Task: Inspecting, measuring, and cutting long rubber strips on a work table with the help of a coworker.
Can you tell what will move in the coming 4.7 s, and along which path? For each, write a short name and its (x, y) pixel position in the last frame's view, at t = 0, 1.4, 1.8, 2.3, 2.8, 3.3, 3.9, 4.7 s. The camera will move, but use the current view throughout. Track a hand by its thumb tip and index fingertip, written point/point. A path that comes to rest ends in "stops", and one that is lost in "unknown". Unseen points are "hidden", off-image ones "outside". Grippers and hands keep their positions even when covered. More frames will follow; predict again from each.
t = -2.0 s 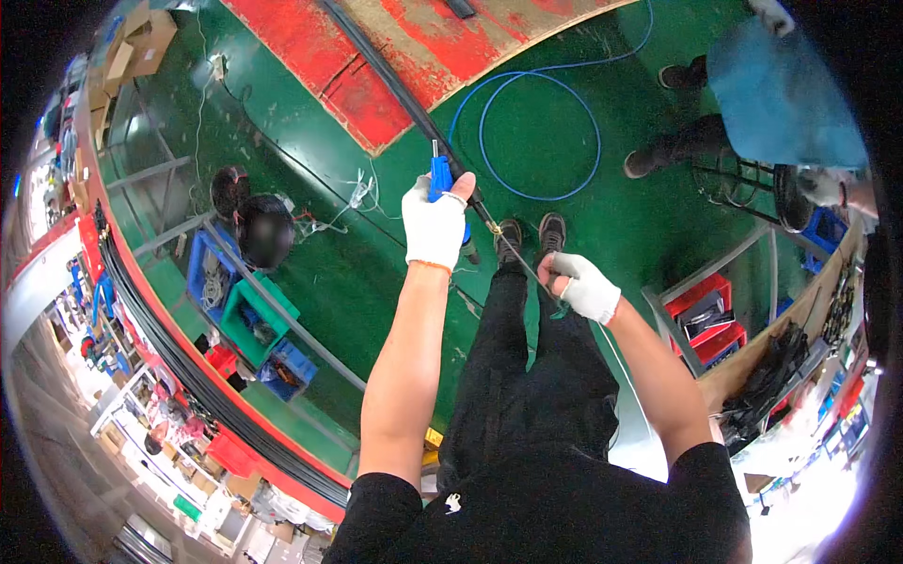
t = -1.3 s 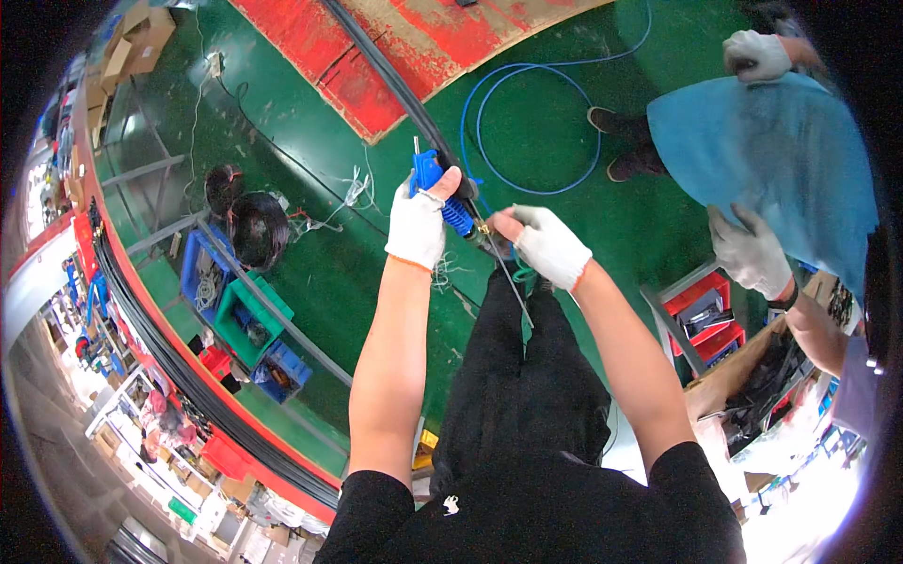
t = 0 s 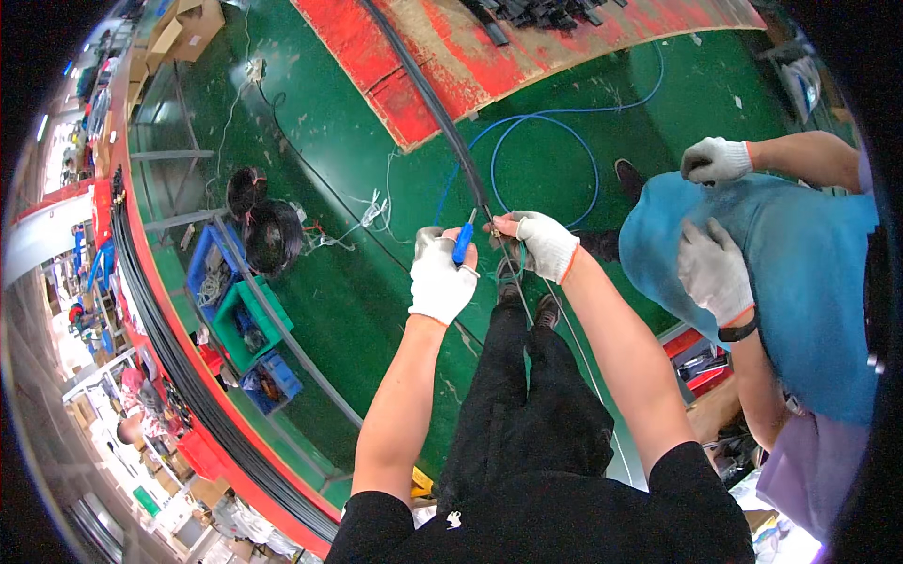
blue air blow gun: (463, 244) (491, 234) (496, 231) (511, 236) (508, 236) (506, 236) (501, 235) (507, 244)
black sleeved hose with brass fitting: (430, 99) (435, 102) (436, 100) (448, 107) (450, 110) (449, 109) (441, 102) (430, 94)
pull cord with green tip: (516, 268) (522, 269) (526, 272) (541, 279) (550, 287) (550, 283) (546, 273) (536, 277)
left hand: (464, 251)/(457, 226) (486, 254)/(481, 189) (489, 243)/(486, 188) (505, 250)/(503, 197) (502, 250)/(501, 196) (501, 251)/(501, 197) (499, 251)/(494, 195) (511, 257)/(498, 204)
right hand: (493, 218)/(488, 228) (502, 216)/(501, 225) (513, 215)/(512, 217) (538, 237)/(535, 245) (539, 242)/(533, 248) (539, 245)/(535, 252) (538, 231)/(522, 239) (514, 225)/(508, 230)

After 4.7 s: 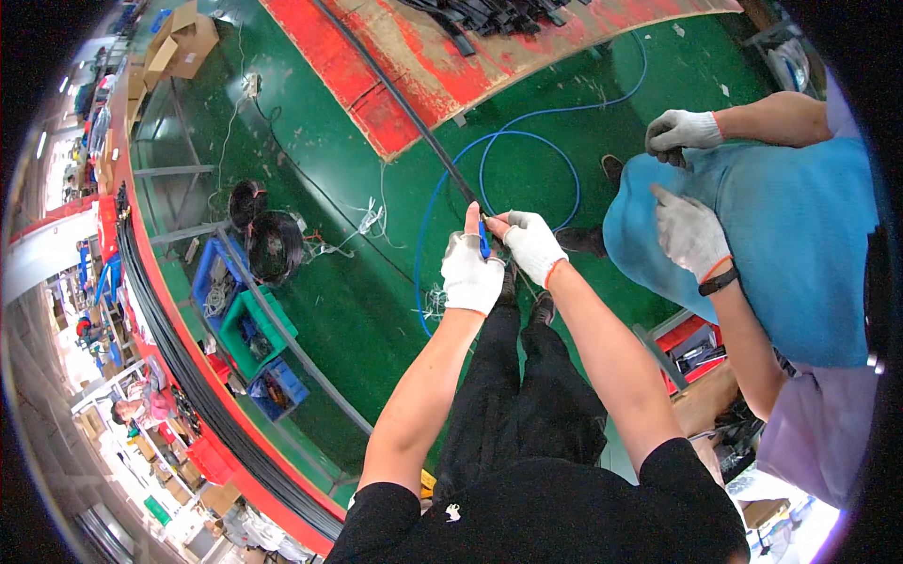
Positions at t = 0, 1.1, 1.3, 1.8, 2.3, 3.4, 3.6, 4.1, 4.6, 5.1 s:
blue air blow gun: (484, 241) (479, 228) (473, 245) (461, 199) (454, 201) (465, 175) (469, 171) (480, 178) (385, 231) (360, 320)
black sleeved hose with brass fitting: (405, 107) (193, 93) (173, 51) (223, 73) (244, 67) (245, 9) outside outside hidden hidden
pull cord with green tip: (514, 271) hidden hidden (498, 340) (489, 334) (508, 346) (509, 347) (509, 342) (577, 351) (540, 350)
left hand: (488, 253)/(473, 204) (487, 250)/(469, 211) (479, 253)/(469, 221) (483, 198)/(471, 185) (477, 202)/(465, 184) (502, 178)/(487, 160) (499, 176)/(485, 159) (507, 174)/(494, 160) (401, 226)/(392, 216) (366, 316)/(356, 306)
right hand: (488, 223)/(485, 228) (479, 207)/(478, 221) (486, 209)/(491, 221) (491, 210)/(488, 220) (484, 199)/(480, 219) (507, 216)/(508, 219) (486, 199)/(488, 202) (577, 306)/(576, 295) (579, 330)/(577, 341) (545, 326)/(542, 339)

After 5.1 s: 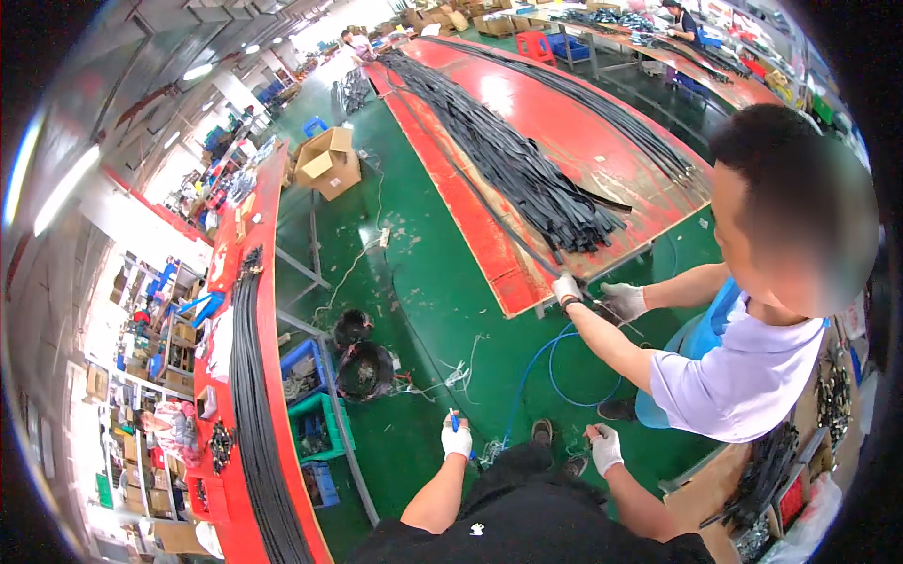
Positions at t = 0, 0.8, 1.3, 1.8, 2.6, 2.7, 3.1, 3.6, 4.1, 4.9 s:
blue air blow gun: (454, 422) (476, 368) (468, 378) (466, 377) (477, 379) (475, 378) (482, 382) stops
pull cord with green tip: (581, 444) (581, 430) (572, 413) (577, 413) (585, 409) stops
left hand: (460, 420)/(454, 412) (479, 365)/(477, 356) (477, 377)/(475, 368) (477, 378)/(474, 369) (483, 380)/(480, 370) (483, 380)/(480, 371) (487, 384)/(484, 374) stops
right hand: (586, 426)/(584, 437) (588, 410)/(587, 420) (585, 403)/(584, 412) (587, 399)/(587, 409) stops

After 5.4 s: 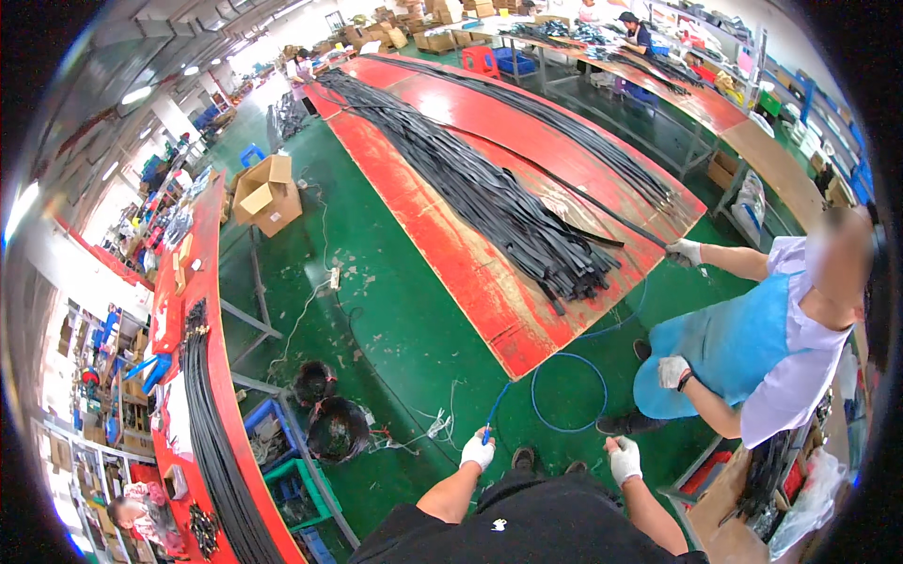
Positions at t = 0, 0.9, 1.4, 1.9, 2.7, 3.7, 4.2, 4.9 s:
blue air blow gun: (485, 436) (475, 437) (471, 440) (455, 332) (492, 323) (486, 325) (478, 300) (475, 250)
pull cord with green tip: (604, 454) (582, 401) (588, 413) (579, 375) (577, 379) (581, 366) (569, 307) (575, 333)
left hand: (490, 438)/(487, 427) (486, 437)/(481, 427) (482, 435)/(465, 429) (466, 333)/(459, 333) (502, 321)/(497, 322) (496, 323)/(492, 329) (488, 300)/(483, 302) (483, 255)/(475, 258)
right hand: (607, 440)/(606, 448) (597, 407)/(598, 407) (595, 402)/(595, 405) (583, 367)/(581, 371) (577, 372)/(578, 374) (578, 366)/(579, 367) (573, 315)/(574, 318) (570, 334)/(573, 338)

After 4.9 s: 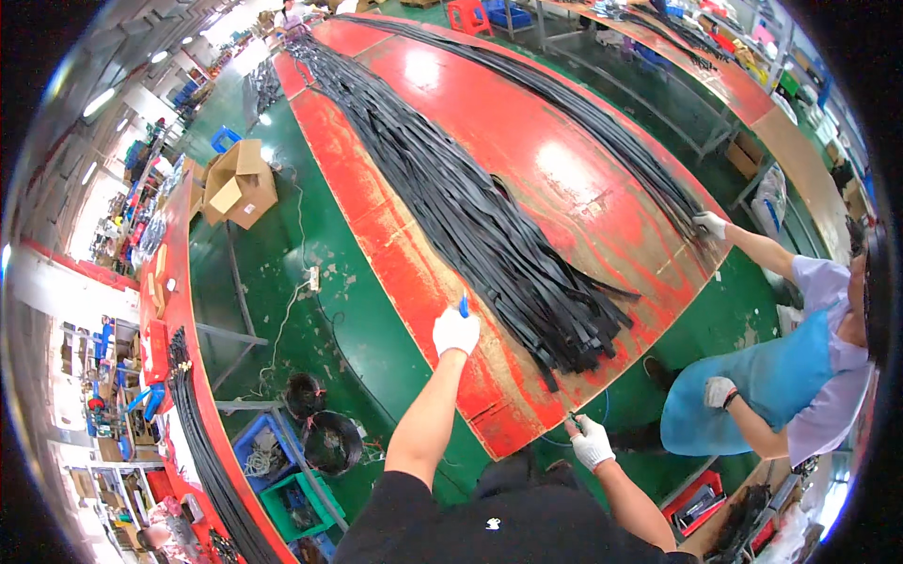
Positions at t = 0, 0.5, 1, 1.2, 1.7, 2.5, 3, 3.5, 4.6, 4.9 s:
blue air blow gun: (463, 307) (495, 238) (504, 232) (463, 241) (403, 297) (472, 324) (507, 371) (503, 373) (496, 369) (494, 370)
pull cord with green tip: (573, 420) (567, 426) (571, 424) (575, 420) (574, 411) (567, 422) (547, 389) (515, 378) stops
flat black rubber strip: hidden (477, 225) (485, 232) (451, 229) (396, 234) (424, 285) (474, 322) (472, 323) (491, 323) (494, 326)
left hand: (472, 316)/(463, 315) (504, 242)/(493, 249) (509, 237)/(501, 241) (476, 245)/(475, 249) (409, 281)/(412, 278) (479, 330)/(469, 329) (501, 380)/(501, 370) (500, 381)/(499, 373) (508, 373)/(508, 370) (507, 374)/(505, 374)
right hand: (567, 423)/(571, 423) (563, 429)/(567, 427) (566, 426)/(571, 424) (570, 425)/(574, 423) (567, 413)/(571, 413) (560, 422)/(563, 421) (536, 407)/(545, 383) (510, 384)/(515, 383) (515, 382)/(517, 380) (517, 387)/(517, 388)

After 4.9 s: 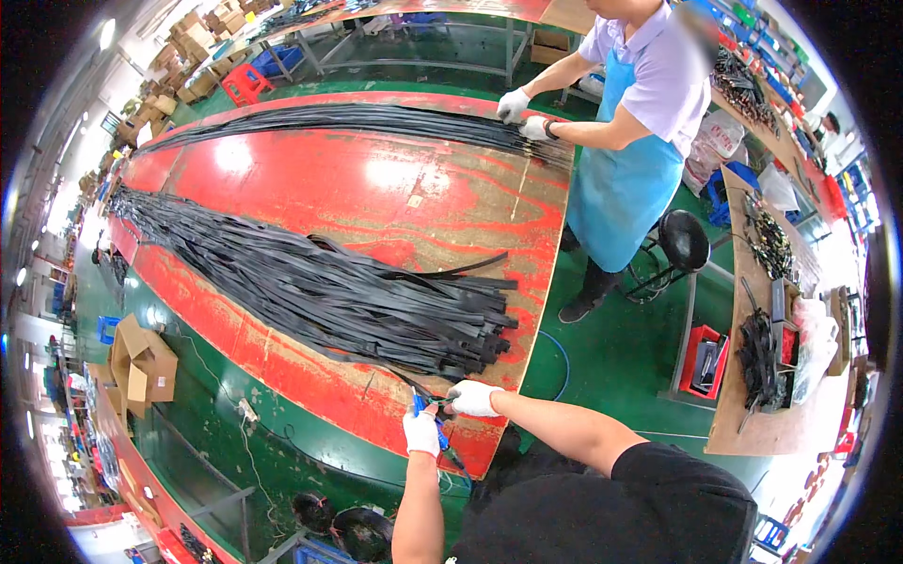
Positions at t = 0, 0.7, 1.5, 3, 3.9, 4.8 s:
blue air blow gun: (420, 407) (436, 408) (440, 410) (446, 407) (462, 424) (458, 427)
pull cord with green tip: (443, 399) (458, 396) (453, 394) (462, 386) (451, 397) (440, 405)
flat black rubber strip: (392, 371) (386, 376) (388, 377) (402, 378) (397, 386) (392, 389)
left hand: (434, 403)/(432, 403) (449, 408)/(446, 405) (449, 411)/(445, 407) (455, 405)/(447, 406) (476, 431)/(436, 408) (473, 422)/(443, 410)
right hand: (448, 410)/(452, 408) (457, 410)/(456, 404) (454, 405)/(458, 399) (461, 396)/(461, 392) (456, 406)/(456, 405) (440, 414)/(450, 419)

